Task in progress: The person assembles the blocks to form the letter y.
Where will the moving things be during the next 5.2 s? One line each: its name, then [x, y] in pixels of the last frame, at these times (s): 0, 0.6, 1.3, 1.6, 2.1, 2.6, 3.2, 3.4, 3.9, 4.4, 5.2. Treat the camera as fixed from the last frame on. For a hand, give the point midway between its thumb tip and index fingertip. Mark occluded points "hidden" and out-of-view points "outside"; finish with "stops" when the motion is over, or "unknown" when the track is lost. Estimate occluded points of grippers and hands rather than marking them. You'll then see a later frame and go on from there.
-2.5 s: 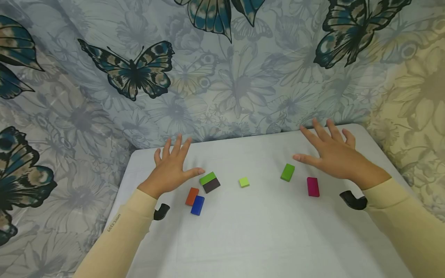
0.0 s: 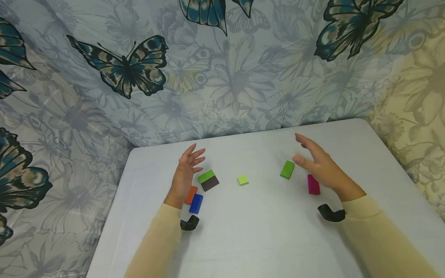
green rectangular block: [287, 170] [287, 170] [287, 170] [286, 168] [287, 168] [287, 166] [288, 162] [285, 161] [275, 161] [260, 163] [254, 167]
left hand: [196, 150] [211, 157] [239, 169] [247, 177] [249, 180] [248, 180] [246, 178] stops
right hand: [302, 146] [299, 152] [298, 163] [295, 168] [295, 168] [297, 167] [297, 162] [295, 161] [285, 161] [268, 164] [266, 166]

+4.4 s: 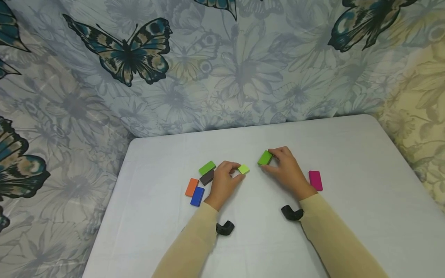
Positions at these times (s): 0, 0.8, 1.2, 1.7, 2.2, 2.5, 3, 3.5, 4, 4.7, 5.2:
green rectangular block: [265, 158] [259, 162] stops
left hand: [249, 171] [249, 171] [250, 171] [252, 172] [252, 172] [252, 172] [252, 171] [256, 173] [264, 178] stops
right hand: [273, 159] [271, 161] [269, 162] [268, 162] [267, 162] [267, 162] [267, 162] [269, 161] [272, 156] [281, 148] [293, 147]

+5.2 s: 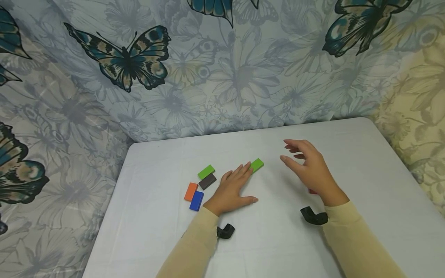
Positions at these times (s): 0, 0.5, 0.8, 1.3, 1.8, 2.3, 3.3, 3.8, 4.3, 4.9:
magenta rectangular block: [312, 192] [312, 192] [312, 192] [312, 192] [312, 192] [312, 192] [316, 179] [317, 173] [317, 169] [310, 165]
right hand: [290, 149] [301, 152] [309, 157] [315, 169] [314, 177] [318, 181] [320, 179] [322, 174] [322, 170] [317, 168]

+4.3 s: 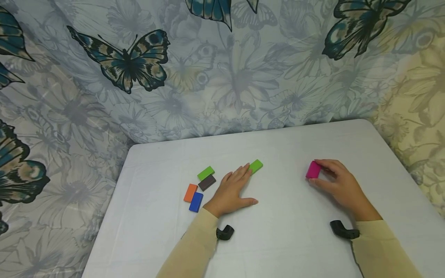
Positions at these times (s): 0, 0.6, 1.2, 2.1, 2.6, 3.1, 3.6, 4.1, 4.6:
magenta rectangular block: [314, 170] [307, 167] [297, 161] [283, 153] [276, 150] [270, 151] [268, 154] stops
right hand: [320, 172] [315, 170] [304, 164] [290, 153] [283, 151] [276, 151] stops

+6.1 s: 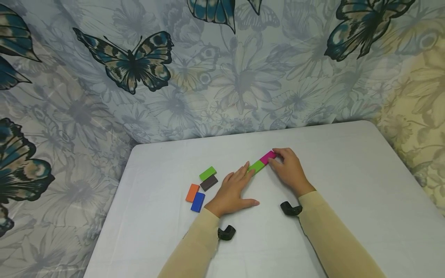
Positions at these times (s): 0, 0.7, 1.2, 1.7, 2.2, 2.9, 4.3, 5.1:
green rectangular block: [208, 173] [208, 173] [208, 173] [208, 173] [208, 173] [208, 173] [198, 166] [197, 166]
left hand: [263, 186] [252, 170] [228, 158] [195, 151] [185, 156] [204, 165] [197, 165] [203, 165]
right hand: [279, 154] [278, 156] [273, 164] [261, 178] [255, 186] unknown

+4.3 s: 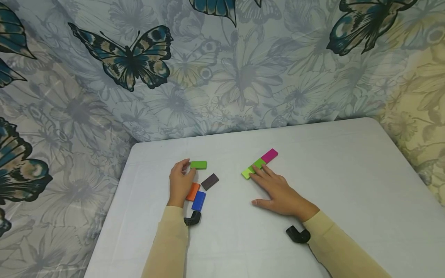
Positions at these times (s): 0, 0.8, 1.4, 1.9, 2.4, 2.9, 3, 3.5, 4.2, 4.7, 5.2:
green rectangular block: [199, 164] [198, 164] [198, 164] [199, 162] [203, 160] [214, 160] [217, 159] [229, 159] [237, 159] [241, 162] [241, 161]
left hand: [197, 164] [204, 163] [203, 163] [204, 161] [207, 160] [218, 159] [220, 159] [233, 159] [242, 160] stops

